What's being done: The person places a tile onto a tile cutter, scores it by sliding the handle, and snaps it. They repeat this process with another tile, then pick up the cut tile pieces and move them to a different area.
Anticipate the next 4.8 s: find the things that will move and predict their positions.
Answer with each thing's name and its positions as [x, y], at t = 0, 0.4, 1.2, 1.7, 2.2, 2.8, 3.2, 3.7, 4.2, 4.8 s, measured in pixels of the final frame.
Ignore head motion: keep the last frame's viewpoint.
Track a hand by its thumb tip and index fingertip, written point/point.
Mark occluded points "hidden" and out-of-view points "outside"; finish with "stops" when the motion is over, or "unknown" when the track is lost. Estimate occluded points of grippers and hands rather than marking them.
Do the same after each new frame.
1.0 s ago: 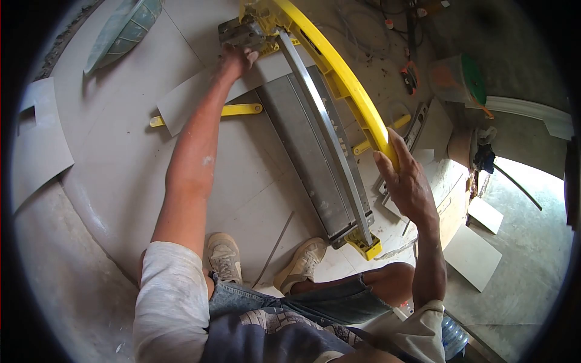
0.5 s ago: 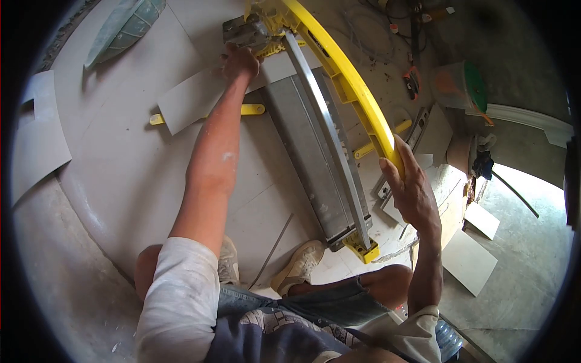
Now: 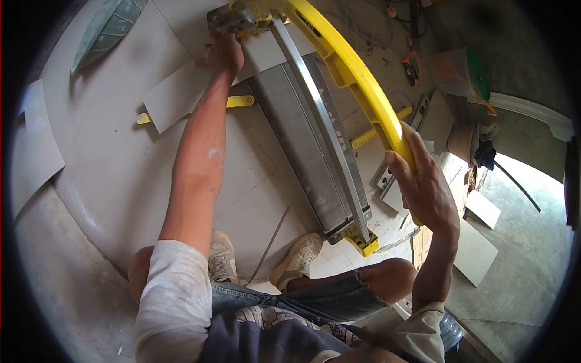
manual tile cutter with yellow handle: [304, 127] [305, 125] [306, 126] [295, 122] [295, 122] [295, 122] [295, 103] [299, 100] [347, 130] [336, 151]
long rectangular beige tile piece: [193, 85] [192, 86] [210, 91] [165, 159] [179, 181] [199, 183] stops
short beige tile piece: [275, 49] [275, 49] [275, 49] [275, 49] [275, 49] [295, 40] [308, 35] [305, 36] [405, 114] [391, 195]
left hand: [237, 40]/[235, 31] [236, 41]/[234, 31] [202, 78]/[190, 73] [148, 139]/[138, 151] [165, 168]/[154, 178] [218, 121]/[221, 124] [427, 146]/[406, 130] [427, 132]/[410, 126] [435, 140]/[410, 128] [174, 149]/[151, 135]
right hand: [390, 154]/[398, 131] [386, 157]/[396, 130] [397, 154]/[402, 129] [420, 126]/[413, 102] [385, 134]/[382, 121] [360, 125]/[356, 117] [325, 57]/[324, 57] [317, 45]/[316, 53] [409, 133]/[408, 132] [404, 194]/[404, 191]

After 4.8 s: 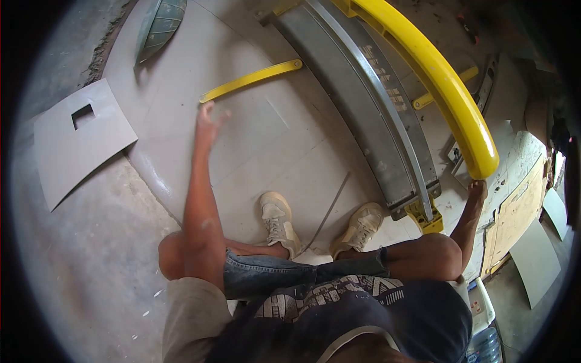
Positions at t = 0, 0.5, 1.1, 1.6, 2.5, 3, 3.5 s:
long rectangular beige tile piece: [251, 141] [251, 141] [241, 154] [138, 272] hidden hidden hidden
short beige tile piece: [466, 174] [479, 170] [479, 170] [479, 170] [479, 170] hidden hidden
left hand: [229, 112]/[209, 103] [243, 169]/[224, 131] [238, 166]/[230, 159] [152, 261]/[147, 247] unknown
right hand: [480, 174]/[480, 172] [449, 139]/[450, 132] [414, 137]/[412, 125] [423, 252]/[433, 228] unknown

